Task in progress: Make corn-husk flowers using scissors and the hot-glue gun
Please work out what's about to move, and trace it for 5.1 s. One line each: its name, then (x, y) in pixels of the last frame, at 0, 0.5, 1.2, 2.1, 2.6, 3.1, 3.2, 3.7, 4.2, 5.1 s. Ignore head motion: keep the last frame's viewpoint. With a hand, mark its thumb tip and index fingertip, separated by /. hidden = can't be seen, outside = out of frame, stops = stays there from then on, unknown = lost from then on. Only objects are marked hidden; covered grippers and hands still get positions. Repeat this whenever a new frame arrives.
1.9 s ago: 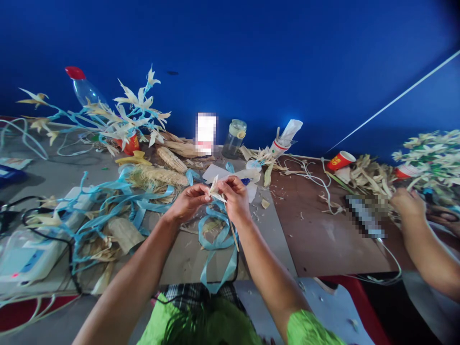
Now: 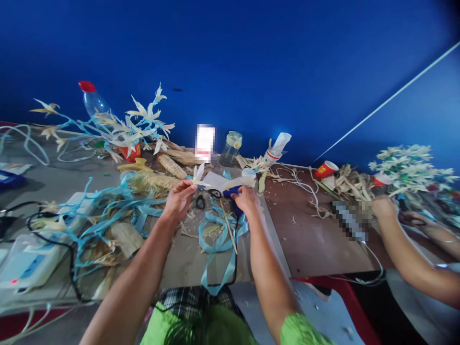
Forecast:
blue hot-glue gun: (231, 192) (234, 195) (244, 190) (241, 188) (239, 187) (237, 193) stops
right hand: (234, 194)/(239, 191) (231, 206)/(239, 198) (237, 194)/(235, 191) unknown

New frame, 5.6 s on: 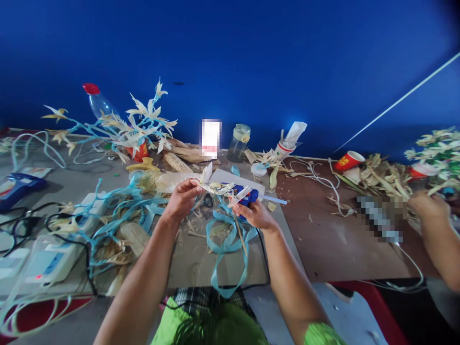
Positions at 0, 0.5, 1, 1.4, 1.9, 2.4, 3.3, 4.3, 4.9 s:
small corn-husk flower: (205, 180) (204, 180) (204, 180) (206, 181) (206, 182) (208, 182) (204, 181) (210, 187) (216, 188)
blue hot-glue gun: (245, 195) (244, 195) (245, 195) (246, 195) (244, 195) (249, 192) (248, 182) (251, 189) (251, 189)
left hand: (203, 189)/(200, 187) (202, 189)/(199, 187) (203, 189)/(200, 187) (205, 190)/(201, 189) (203, 190)/(201, 188) (204, 190)/(201, 189) (203, 189)/(200, 185) (209, 193)/(206, 189) (214, 192)/(212, 189)
right hand: (234, 205)/(234, 211) (233, 205)/(234, 211) (233, 205)/(233, 209) (234, 204)/(234, 209) (233, 205)/(235, 211) (238, 201)/(236, 205) (243, 191)/(250, 185) (229, 195)/(223, 187) (219, 205)/(211, 191)

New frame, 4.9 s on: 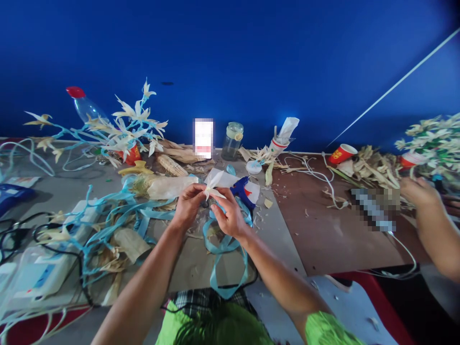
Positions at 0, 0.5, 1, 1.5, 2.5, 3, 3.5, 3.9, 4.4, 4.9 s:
small corn-husk flower: (210, 189) (208, 189) (210, 191) (217, 194) (194, 183) (194, 180) (188, 182) (190, 183) (191, 181) (185, 180)
black-handled scissors: (205, 199) (205, 199) (205, 199) (205, 199) (205, 199) (205, 199) (199, 202) (200, 200) (212, 196) (220, 192)
left hand: (209, 192)/(207, 190) (209, 192)/(210, 190) (209, 192)/(209, 190) (213, 195)/(212, 194) (198, 186)/(197, 185) (193, 186)/(190, 185) (191, 186)/(191, 186) (192, 187)/(190, 187) (192, 186)/(191, 186) (186, 184)/(185, 182)
right hand: (213, 206)/(206, 192) (213, 207)/(207, 190) (222, 200)/(215, 194) (232, 188)/(226, 192) (247, 180)/(240, 190) (221, 190)/(220, 189) (205, 199)/(212, 192) (202, 197)/(212, 189) (215, 192)/(218, 186) (235, 194)/(221, 187)

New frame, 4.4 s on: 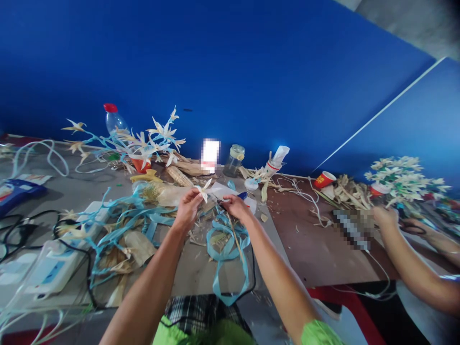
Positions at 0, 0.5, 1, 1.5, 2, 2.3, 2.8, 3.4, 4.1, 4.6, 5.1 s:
black-handled scissors: (221, 204) (234, 199) (237, 209) (236, 209) (237, 210) (236, 211) (229, 205) (237, 206) (237, 210) (236, 210) (229, 207)
right hand: (220, 203)/(221, 199) (241, 204)/(228, 198) (244, 212)/(229, 210) (242, 214)/(228, 211) (241, 214)/(229, 213) (238, 217)/(228, 213) (227, 211)/(224, 204) (244, 211)/(230, 209) (243, 214)/(229, 212) (242, 216)/(230, 214) (230, 214)/(224, 208)

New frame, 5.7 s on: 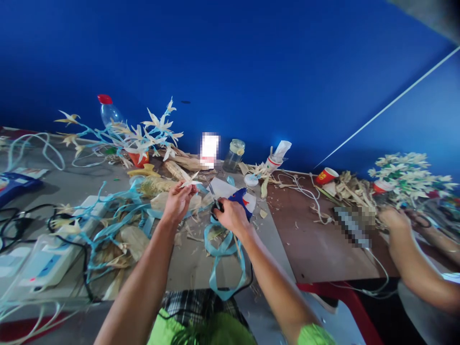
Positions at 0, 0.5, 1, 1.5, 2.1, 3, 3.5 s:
small corn-husk flower: (191, 182) (194, 180) (192, 181) (191, 181) (192, 183) (203, 187) (199, 186)
black-handled scissors: (216, 202) (205, 219) stops
pale corn-husk piece: (206, 199) (206, 199) (208, 198) (207, 199) (219, 177) (220, 181) (216, 181)
left hand: (192, 186)/(191, 186) (196, 187)/(193, 188) (195, 185)/(195, 187) (195, 185)/(196, 186) (199, 188)/(198, 189) (212, 194)/(212, 201) (209, 191)/(209, 194)
right hand: (215, 209)/(217, 203) (208, 210)/(208, 210) (215, 195)/(216, 189) (212, 196)/(213, 188) (227, 179)/(226, 179) (214, 191)/(215, 193) (218, 192)/(219, 195)

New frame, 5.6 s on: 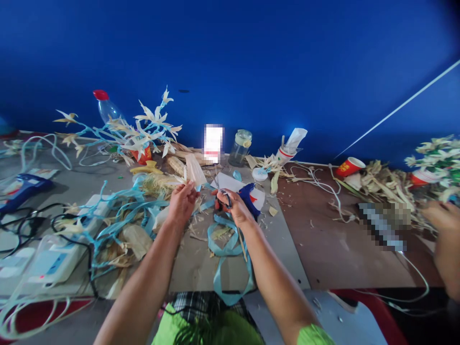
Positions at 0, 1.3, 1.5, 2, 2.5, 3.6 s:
small corn-husk flower: (185, 178) (191, 179) (191, 179) (191, 179) (192, 179) (196, 180)
black-handled scissors: (221, 196) (208, 203) stops
pale corn-husk piece: (195, 172) (201, 173) (201, 173) (201, 173) (200, 173) (205, 175)
left hand: (195, 182)/(188, 191) (200, 183)/(194, 192) (200, 183)/(194, 192) (201, 184)/(195, 192) (201, 183)/(194, 193) (203, 184)/(199, 194)
right hand: (214, 195)/(210, 198) (199, 203)/(201, 208) (198, 204)/(200, 207) (199, 204)/(199, 206) (198, 205)/(203, 210) (199, 204)/(200, 203)

